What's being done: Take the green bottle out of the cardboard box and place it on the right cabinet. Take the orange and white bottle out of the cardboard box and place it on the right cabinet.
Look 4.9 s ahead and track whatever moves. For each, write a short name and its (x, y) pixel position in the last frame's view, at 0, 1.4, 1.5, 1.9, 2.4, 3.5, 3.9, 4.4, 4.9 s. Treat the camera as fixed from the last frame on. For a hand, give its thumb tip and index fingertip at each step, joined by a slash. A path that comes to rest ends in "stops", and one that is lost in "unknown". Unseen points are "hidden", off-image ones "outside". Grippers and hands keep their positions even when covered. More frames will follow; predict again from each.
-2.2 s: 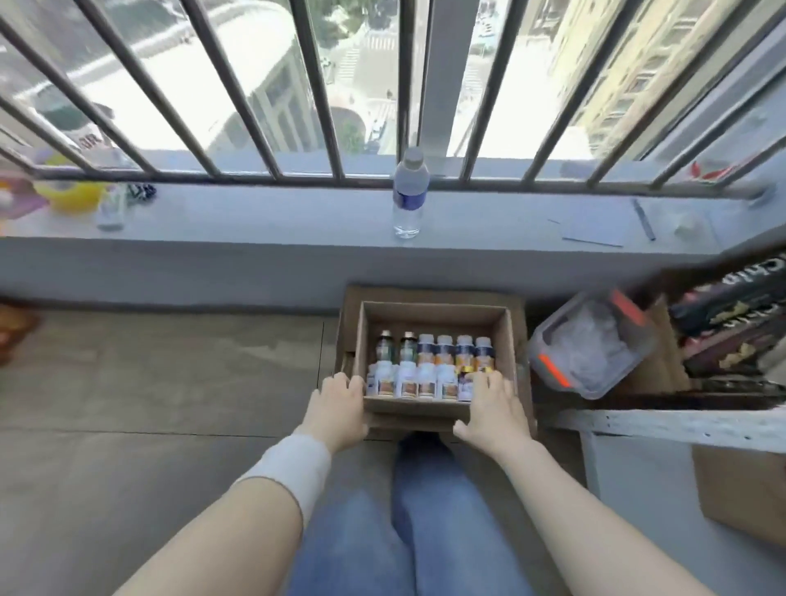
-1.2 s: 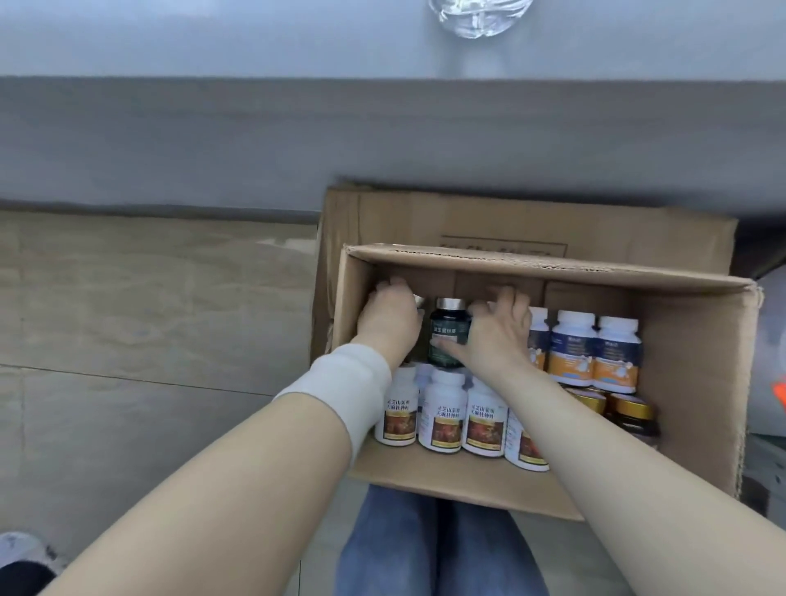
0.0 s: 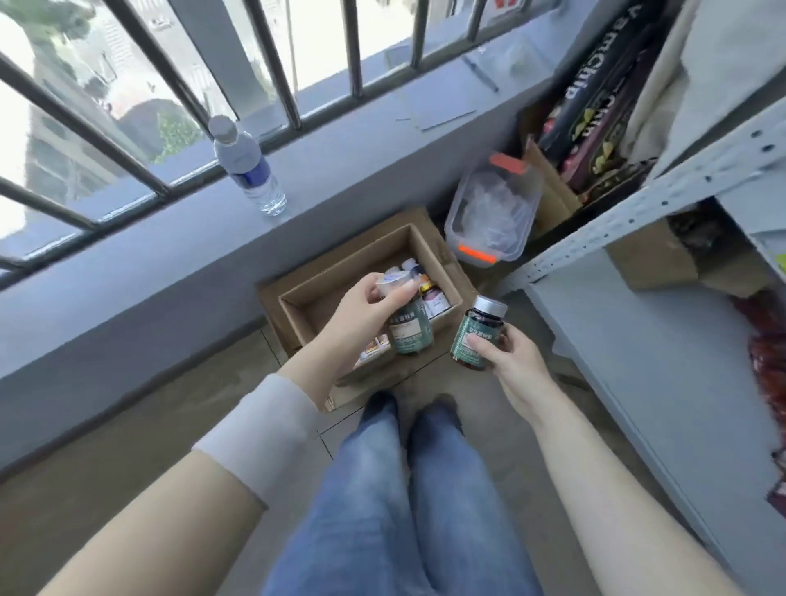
green bottle with silver cap: (405, 315) outside outside outside outside outside stops
green bottle with silver cap: (478, 333) hidden hidden outside outside outside stops

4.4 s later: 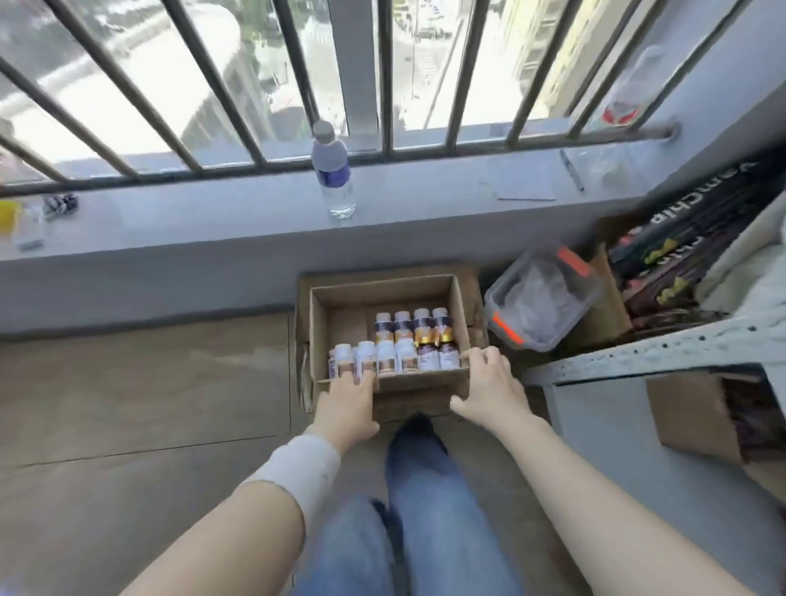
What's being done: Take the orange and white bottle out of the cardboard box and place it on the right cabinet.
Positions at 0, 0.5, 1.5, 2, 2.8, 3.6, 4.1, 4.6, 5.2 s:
orange and white bottle: (384, 327) (384, 327) (380, 311) (410, 312) outside hidden outside outside hidden
orange and white bottle: (404, 326) (404, 326) (401, 308) (462, 350) outside hidden outside outside hidden
left hand: (375, 420)/(367, 380) (386, 353)/(379, 338) (389, 307)/(380, 298) (421, 308)/(414, 297) unknown
right hand: (449, 394)/(465, 355) (420, 338)/(430, 315) (393, 315)/(401, 291) (453, 358)/(459, 340) outside unknown

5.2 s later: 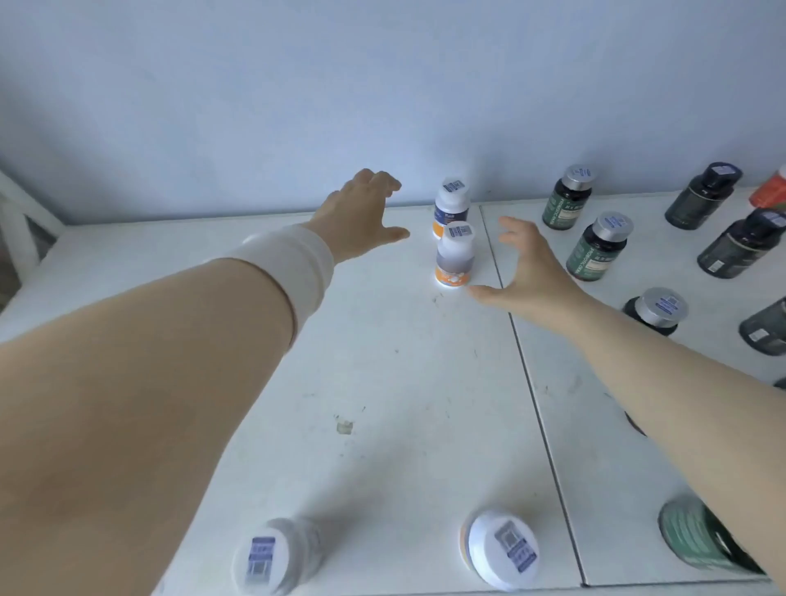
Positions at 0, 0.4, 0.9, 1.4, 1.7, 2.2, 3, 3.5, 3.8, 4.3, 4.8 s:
orange and white bottle: outside outside outside outside outside outside outside outside outside hidden (397, 570)
left hand: (408, 228)/(395, 182) (210, 489)/(206, 368) unknown
right hand: (466, 288)/(497, 220) (364, 490)/(340, 360) outside outside outside outside outside outside outside unknown

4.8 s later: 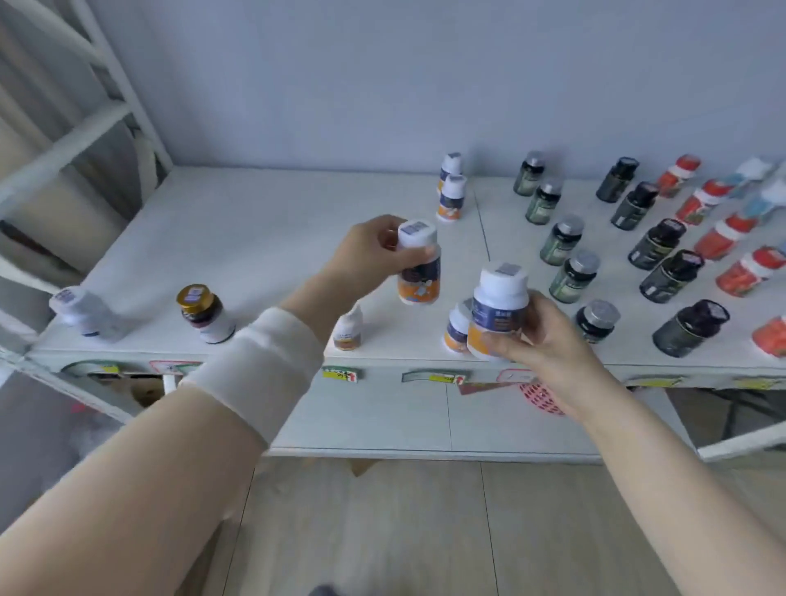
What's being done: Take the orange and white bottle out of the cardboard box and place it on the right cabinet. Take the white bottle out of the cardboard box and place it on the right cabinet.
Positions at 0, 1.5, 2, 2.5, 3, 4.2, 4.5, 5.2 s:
orange and white bottle: (419, 262) (454, 239) stops
orange and white bottle: (497, 311) (460, 271) stops
white bottle with brown label: outside outside outside outside outside outside outside (155, 392)
white bottle with brown label: outside outside outside outside outside outside outside (222, 479)
left hand: (440, 253)/(422, 235) (385, 236)/(385, 190) (27, 395)/(10, 322) outside outside outside outside (150, 361)/(168, 372)
right hand: (472, 343)/(487, 303) (481, 261)/(504, 213) (156, 344)/(143, 268) outside outside outside outside (161, 532)/(236, 459)

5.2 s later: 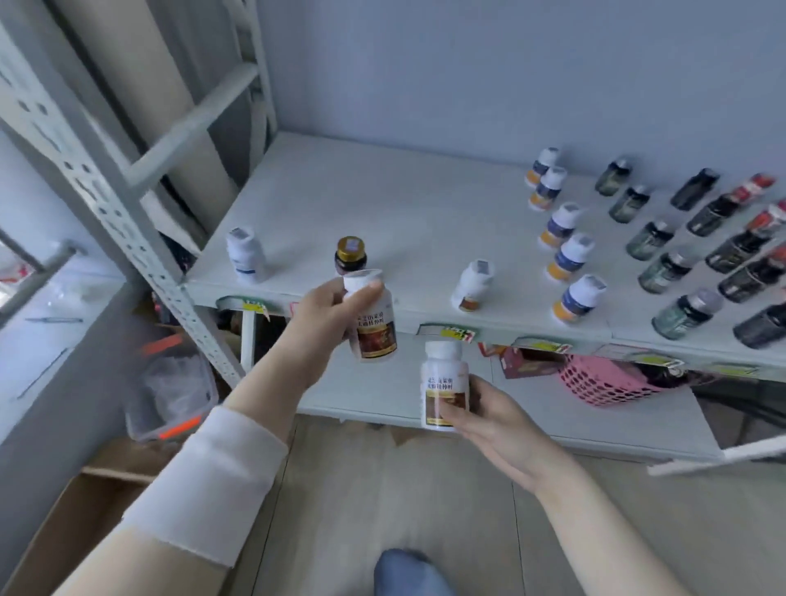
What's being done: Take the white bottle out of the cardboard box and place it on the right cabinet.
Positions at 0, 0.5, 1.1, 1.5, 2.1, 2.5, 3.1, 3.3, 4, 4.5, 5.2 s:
white bottle with brown label: (370, 315) (458, 195) (473, 153) (473, 158) (477, 157) stops
white bottle with brown label: (445, 386) (519, 232) (482, 178) (476, 187) (474, 187) (473, 181) stops
white bottle with brown label: (125, 591) (125, 591) (125, 591) (125, 591) (125, 591) (125, 591) (125, 591) (125, 591) (125, 591) (125, 591) outside
white bottle with brown label: (135, 562) (135, 562) (135, 562) (135, 562) (135, 562) (135, 562) (135, 562) (135, 562) (135, 562) (135, 562) (98, 569)
left hand: (378, 286)/(381, 298) (469, 178)/(462, 177) (486, 148)/(479, 140) (483, 158)/(475, 148) (487, 156)/(482, 144) (462, 140)/(456, 111) (256, 261)/(235, 201) (92, 373)/(42, 316) outside (117, 593)/outside outside
right hand: (437, 410)/(426, 380) (500, 253)/(511, 232) (468, 192)/(485, 176) (462, 201)/(479, 185) (463, 202)/(477, 185) (485, 173)/(512, 136) (338, 232)/(326, 164) (171, 320)/(142, 255) outside/(78, 557) (117, 576)/(113, 537) (96, 587)/(84, 569)

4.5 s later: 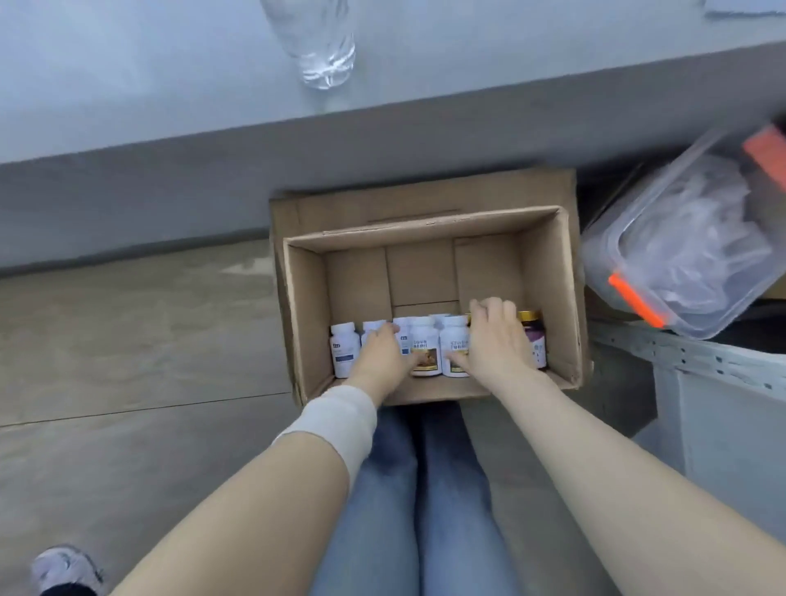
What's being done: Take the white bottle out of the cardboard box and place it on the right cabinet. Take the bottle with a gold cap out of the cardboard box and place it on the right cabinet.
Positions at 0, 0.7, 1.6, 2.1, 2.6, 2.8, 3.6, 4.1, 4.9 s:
right hand: (442, 345)/(474, 299) (433, 348)/(441, 303) unknown

